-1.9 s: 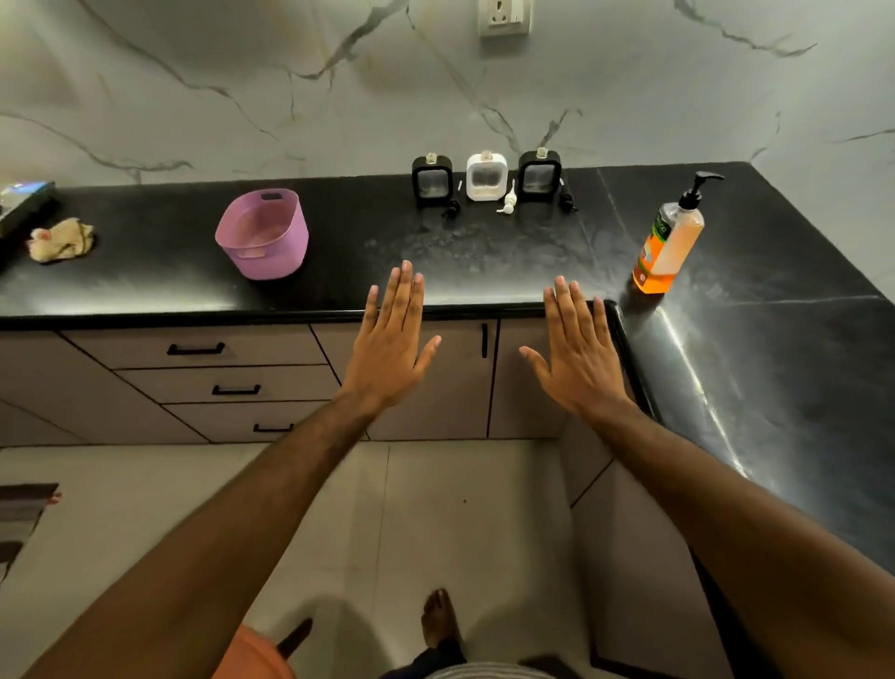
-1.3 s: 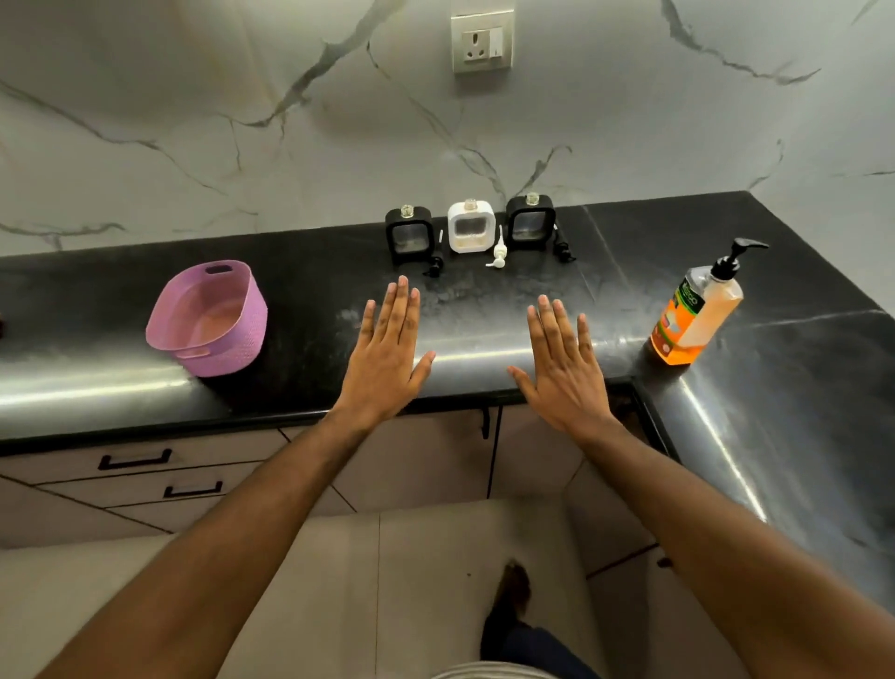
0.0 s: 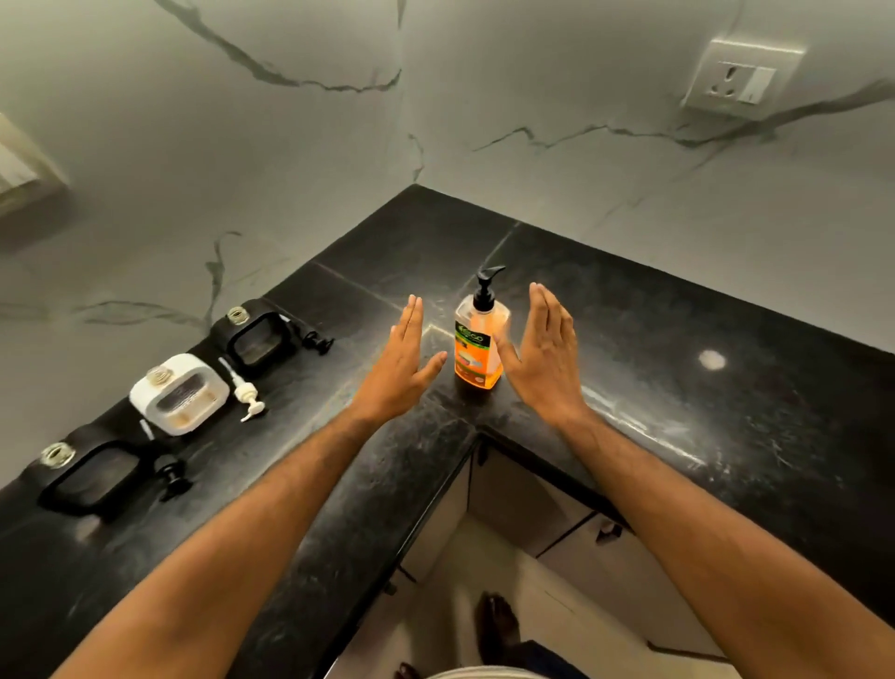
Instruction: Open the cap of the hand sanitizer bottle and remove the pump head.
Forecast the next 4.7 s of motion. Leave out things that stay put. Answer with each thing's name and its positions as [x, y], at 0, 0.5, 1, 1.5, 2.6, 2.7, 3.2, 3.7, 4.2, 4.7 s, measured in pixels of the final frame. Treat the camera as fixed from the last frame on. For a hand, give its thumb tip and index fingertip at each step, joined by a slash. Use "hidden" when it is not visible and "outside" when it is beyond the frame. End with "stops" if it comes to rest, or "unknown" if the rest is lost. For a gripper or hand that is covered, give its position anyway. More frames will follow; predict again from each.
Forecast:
orange hand sanitizer bottle: [480, 343] [479, 343] [474, 344] [388, 378] [255, 480] [257, 482] [269, 464] [273, 456] [278, 459] [282, 455]
black pump head with long tube: [485, 293] [484, 294] [477, 294] [373, 324] [211, 434] [209, 437] [216, 416] [222, 405] [218, 401] [226, 396]
left hand: [447, 352]/[417, 299] [478, 350]/[453, 293] [482, 346]/[467, 299] [403, 375]/[354, 350] [268, 465]/[214, 437] [269, 469]/[213, 439] [283, 448]/[220, 424] [290, 437]/[225, 417] [284, 435]/[228, 411] [289, 436]/[231, 409]
right hand: [500, 332]/[536, 288] [472, 312]/[490, 295] [464, 311]/[483, 301] [362, 349]/[374, 332] [224, 456]/[192, 416] [212, 465]/[195, 414] [215, 449]/[211, 405] [230, 433]/[217, 395] [237, 414]/[213, 385] [230, 428]/[207, 384]

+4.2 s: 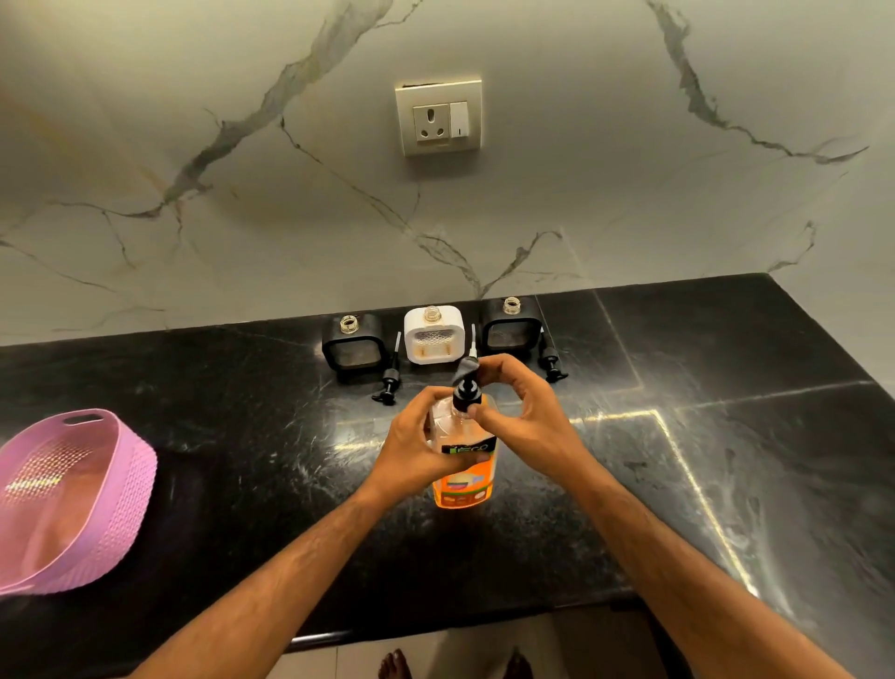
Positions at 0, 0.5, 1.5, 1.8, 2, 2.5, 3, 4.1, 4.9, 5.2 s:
orange hand sanitizer bottle: [463, 455] [468, 453] [471, 445] [464, 444] [460, 445] [453, 445] [463, 437] [641, 463] stops
black pump head with long tube: [466, 389] [474, 392] [508, 315] [536, 275] [546, 258] [566, 228] [538, 291] [688, 457] stops
left hand: [486, 451]/[462, 394] [488, 453]/[465, 395] [493, 452]/[472, 390] [485, 452]/[465, 390] [482, 456]/[462, 393] [476, 457]/[454, 396] [487, 452]/[467, 389] [685, 491]/[651, 425] [686, 495]/[650, 422] [682, 498]/[647, 417]
right hand: [469, 408]/[470, 372] [457, 418]/[468, 368] [491, 338]/[503, 305] [521, 291]/[535, 262] [534, 271]/[550, 243] [556, 232]/[571, 206] [525, 290]/[523, 273] [658, 454]/[681, 450] stops

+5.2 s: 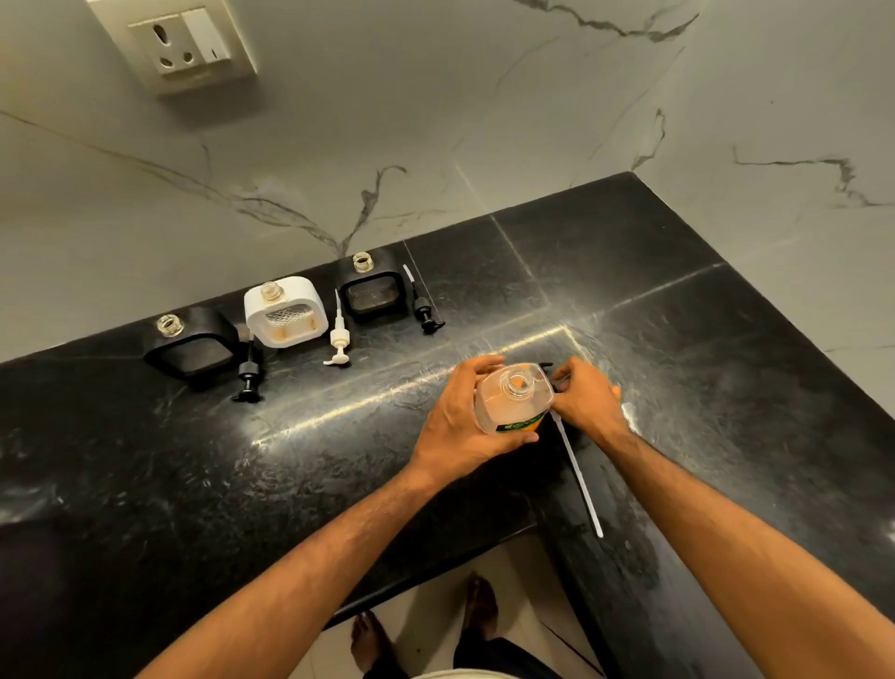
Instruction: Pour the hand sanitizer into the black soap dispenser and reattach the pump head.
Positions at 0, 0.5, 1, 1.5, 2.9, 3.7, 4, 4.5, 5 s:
black pump head with long tube: [555, 392] [538, 435] stops
black square soap dispenser: [371, 286] [371, 286] [371, 286] [371, 287] [373, 312] [324, 432] [323, 436] [321, 439] [315, 438]
black pump head with short tube: [422, 308] [422, 308] [422, 308] [421, 307] [417, 300] [381, 425] [382, 439] [381, 441] [390, 466]
left hand: [538, 437]/[500, 361] [465, 398]/[444, 347] [371, 307]/[366, 288] [355, 295]/[334, 255] [341, 325]/[331, 289] [296, 468]/[272, 429] [308, 478]/[273, 449] [337, 485]/[283, 428] [334, 467]/[280, 408]
right hand: [536, 391]/[555, 378] [550, 371]/[549, 351] [479, 305]/[476, 285] [410, 294]/[423, 287] [415, 300]/[432, 309] [376, 434]/[401, 433] [378, 449]/[406, 447] [372, 451]/[406, 444] [415, 438]/[438, 404]

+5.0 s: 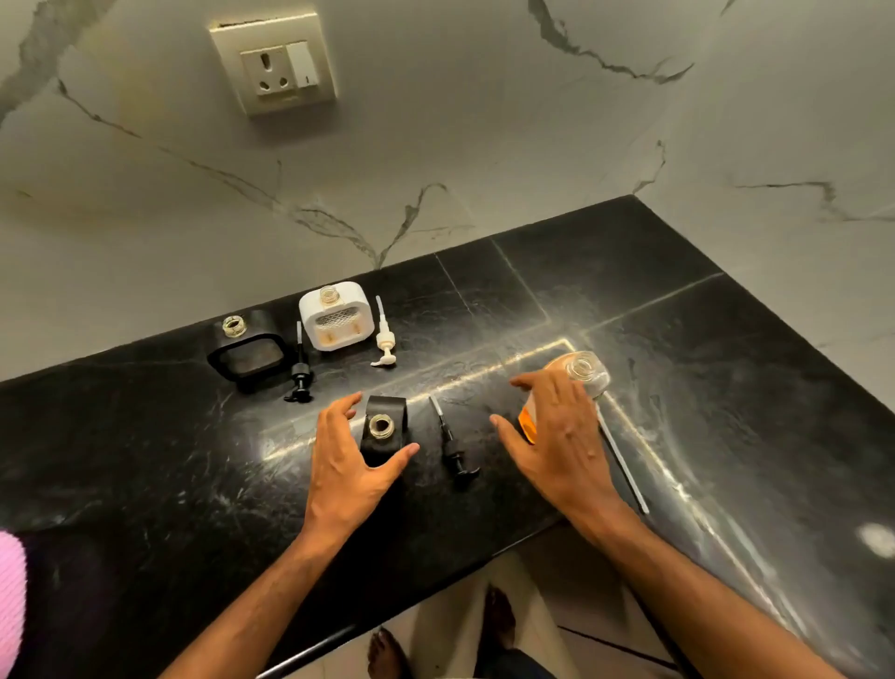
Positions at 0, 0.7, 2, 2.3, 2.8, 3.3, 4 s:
orange hand sanitizer bottle: [571, 385] [565, 396] [463, 307] [453, 297] [459, 286] [458, 278] [460, 272]
black square soap dispenser: [383, 428] [386, 436] [389, 410] [393, 404] [396, 395] [400, 390] [401, 390]
left hand: [419, 447]/[360, 396] [416, 464]/[366, 416] [383, 410]/[366, 379] [384, 400]/[370, 368] [388, 390]/[373, 356] [396, 385]/[378, 350] [394, 385]/[379, 351]
right hand: [497, 416]/[515, 385] [536, 415]/[594, 363] [467, 349]/[464, 269] [458, 340]/[447, 259] [454, 333]/[428, 259] [458, 328]/[424, 257] [458, 320]/[423, 255]

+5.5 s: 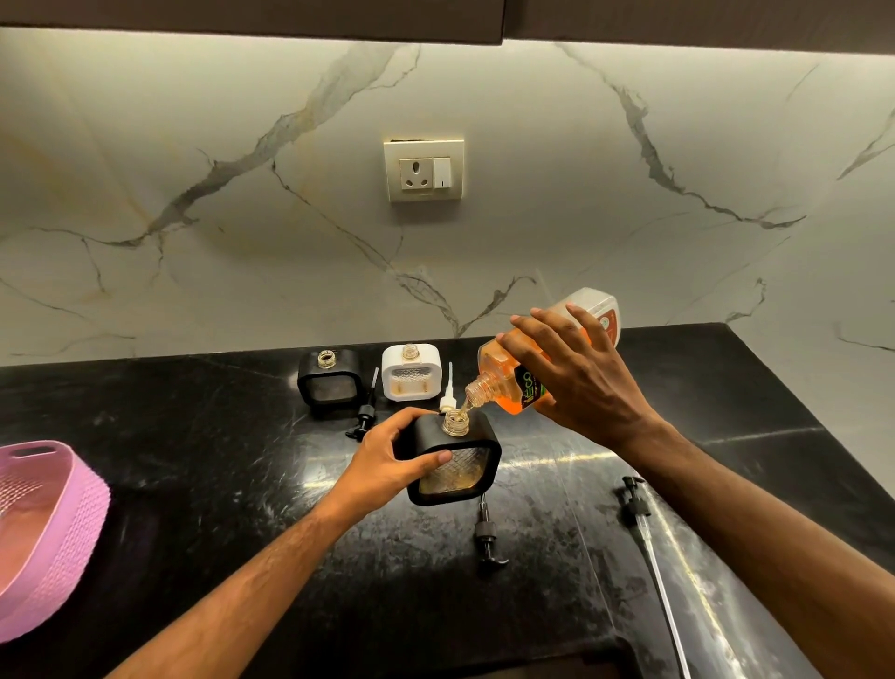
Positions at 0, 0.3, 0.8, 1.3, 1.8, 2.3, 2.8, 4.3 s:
orange hand sanitizer bottle: [541, 354] [543, 353] [542, 353] [541, 353] [539, 354] [535, 363] [537, 367] [588, 477]
black square soap dispenser: [453, 456] [454, 458] [455, 457] [454, 457] [456, 457] [459, 453] [456, 453] [425, 493]
left hand: [450, 453]/[443, 417] [449, 454]/[443, 418] [450, 455]/[444, 419] [451, 456]/[443, 418] [450, 457]/[444, 418] [453, 452]/[445, 413] [451, 451]/[443, 411] [422, 511]/[418, 470]
right hand: [534, 396]/[511, 333] [533, 394]/[512, 332] [533, 396]/[510, 333] [535, 397]/[509, 333] [535, 398]/[507, 334] [528, 405]/[503, 342] [529, 411]/[504, 345] [563, 489]/[616, 457]

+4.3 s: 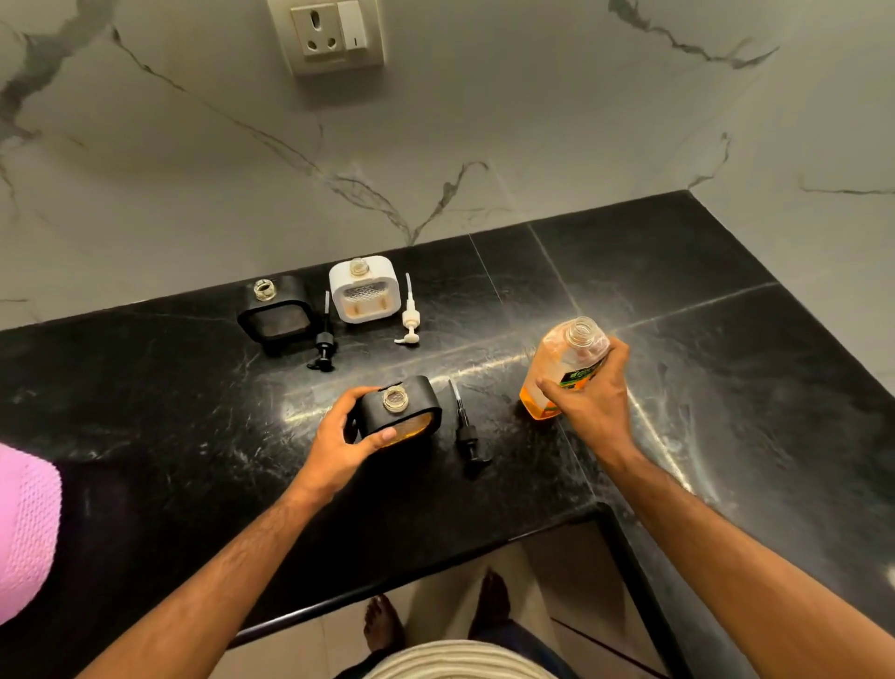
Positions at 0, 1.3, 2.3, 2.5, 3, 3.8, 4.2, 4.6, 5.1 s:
black square soap dispenser: [399, 413] [399, 413] [389, 410] [369, 397] [351, 388] [368, 401] stops
black pump head with short tube: [466, 437] [466, 437] [456, 383] [442, 353] [411, 342] [370, 363] [363, 370] [350, 369] [343, 371]
left hand: [398, 431]/[387, 391] [396, 443]/[384, 395] [381, 434]/[367, 399] [362, 421]/[346, 384] [345, 412]/[326, 373] [357, 422]/[341, 380] [358, 424]/[339, 385] [355, 420]/[333, 381] [345, 421]/[327, 384]
right hand: [538, 384]/[589, 344] [476, 395]/[483, 358] [452, 403]/[472, 390] [435, 375]/[452, 357] [397, 359]/[415, 342] [363, 388]/[369, 355] [363, 403]/[362, 367] [339, 401]/[345, 351] [350, 390]/[338, 357]

